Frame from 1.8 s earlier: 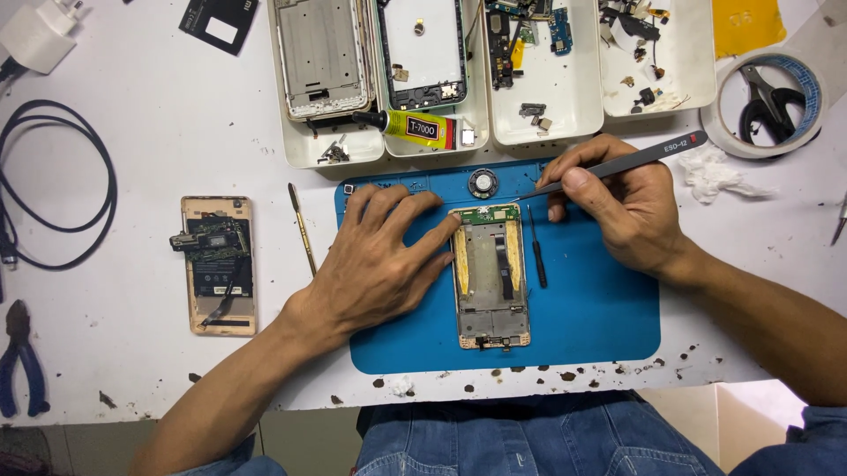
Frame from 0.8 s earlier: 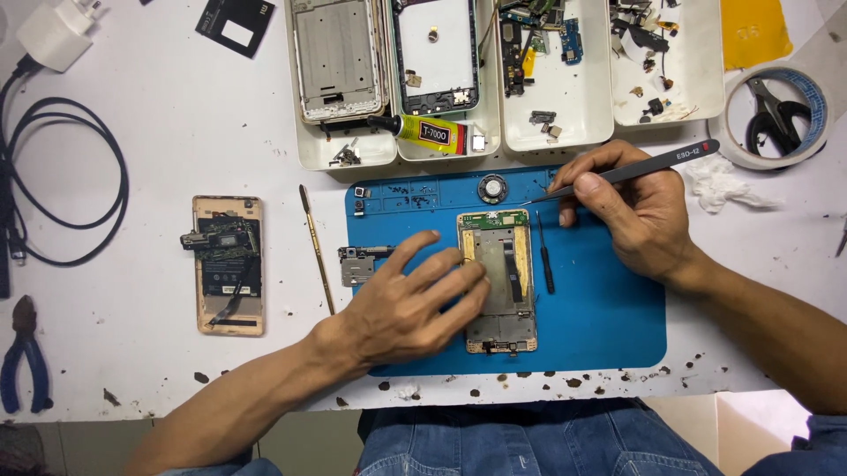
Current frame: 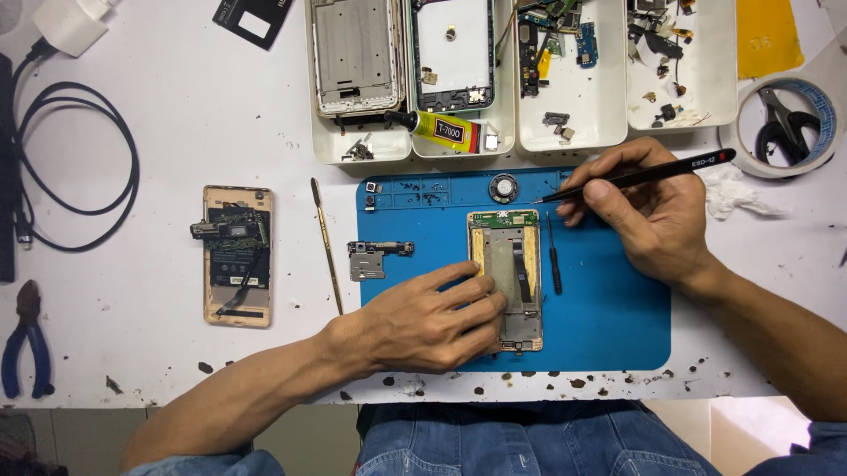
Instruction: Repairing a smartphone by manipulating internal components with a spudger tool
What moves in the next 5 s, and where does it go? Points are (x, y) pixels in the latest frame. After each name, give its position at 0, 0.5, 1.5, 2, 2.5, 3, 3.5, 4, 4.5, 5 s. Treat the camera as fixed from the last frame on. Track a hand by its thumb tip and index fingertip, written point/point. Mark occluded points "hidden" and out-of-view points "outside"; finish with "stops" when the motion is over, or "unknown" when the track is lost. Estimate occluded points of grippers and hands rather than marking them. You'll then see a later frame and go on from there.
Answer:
black ESD tweezers: (639, 177) (623, 185) (641, 176) (625, 190) (619, 196) (613, 174) (623, 171) (620, 167) (627, 176) (617, 204)
left hand: (504, 340)/(490, 321) (500, 327)/(495, 316) (492, 360)/(510, 307) stops
right hand: (589, 189)/(594, 174) (570, 208)/(582, 186) (590, 195)/(592, 181) (573, 210)/(573, 192) (568, 209)/(565, 201) (568, 194)/(566, 184) (574, 191)/(574, 179) (573, 189)/(573, 177) (578, 196)/(579, 183) (566, 215)/(565, 200)

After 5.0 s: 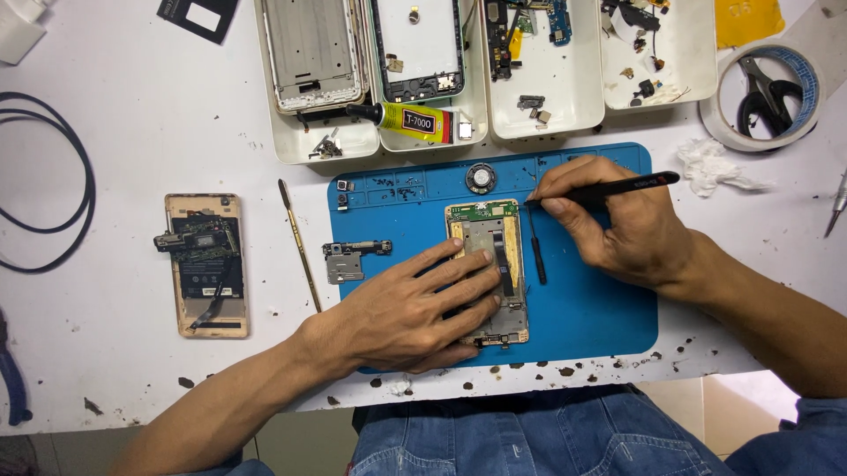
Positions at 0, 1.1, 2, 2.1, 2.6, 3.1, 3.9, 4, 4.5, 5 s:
black ESD tweezers: (600, 190) (594, 149) (592, 156) (593, 156) (592, 156) (591, 155) (599, 154) (598, 155) (602, 157) (592, 188)
small black screwdriver: (536, 247) (536, 247) (536, 247) (536, 247) (536, 247) (536, 247) (536, 247) (536, 247) (536, 247) (556, 246)
left hand: (481, 354)/(496, 302) (481, 355)/(495, 302) (479, 353)/(495, 302) (480, 353)/(496, 301) (463, 335)/(488, 297) (480, 220)/(478, 203) (480, 218)/(475, 199) (480, 219)/(475, 200) (473, 229)/(456, 195) (466, 239)/(451, 207)
right hand: (548, 204)/(545, 189) (548, 176)/(546, 167) (553, 181)/(545, 173) (552, 181)/(543, 174) (547, 184)/(543, 173) (548, 182)/(543, 173) (549, 176)/(549, 163) (550, 178)/(549, 163) (556, 180)/(553, 160) (541, 200)/(530, 189)

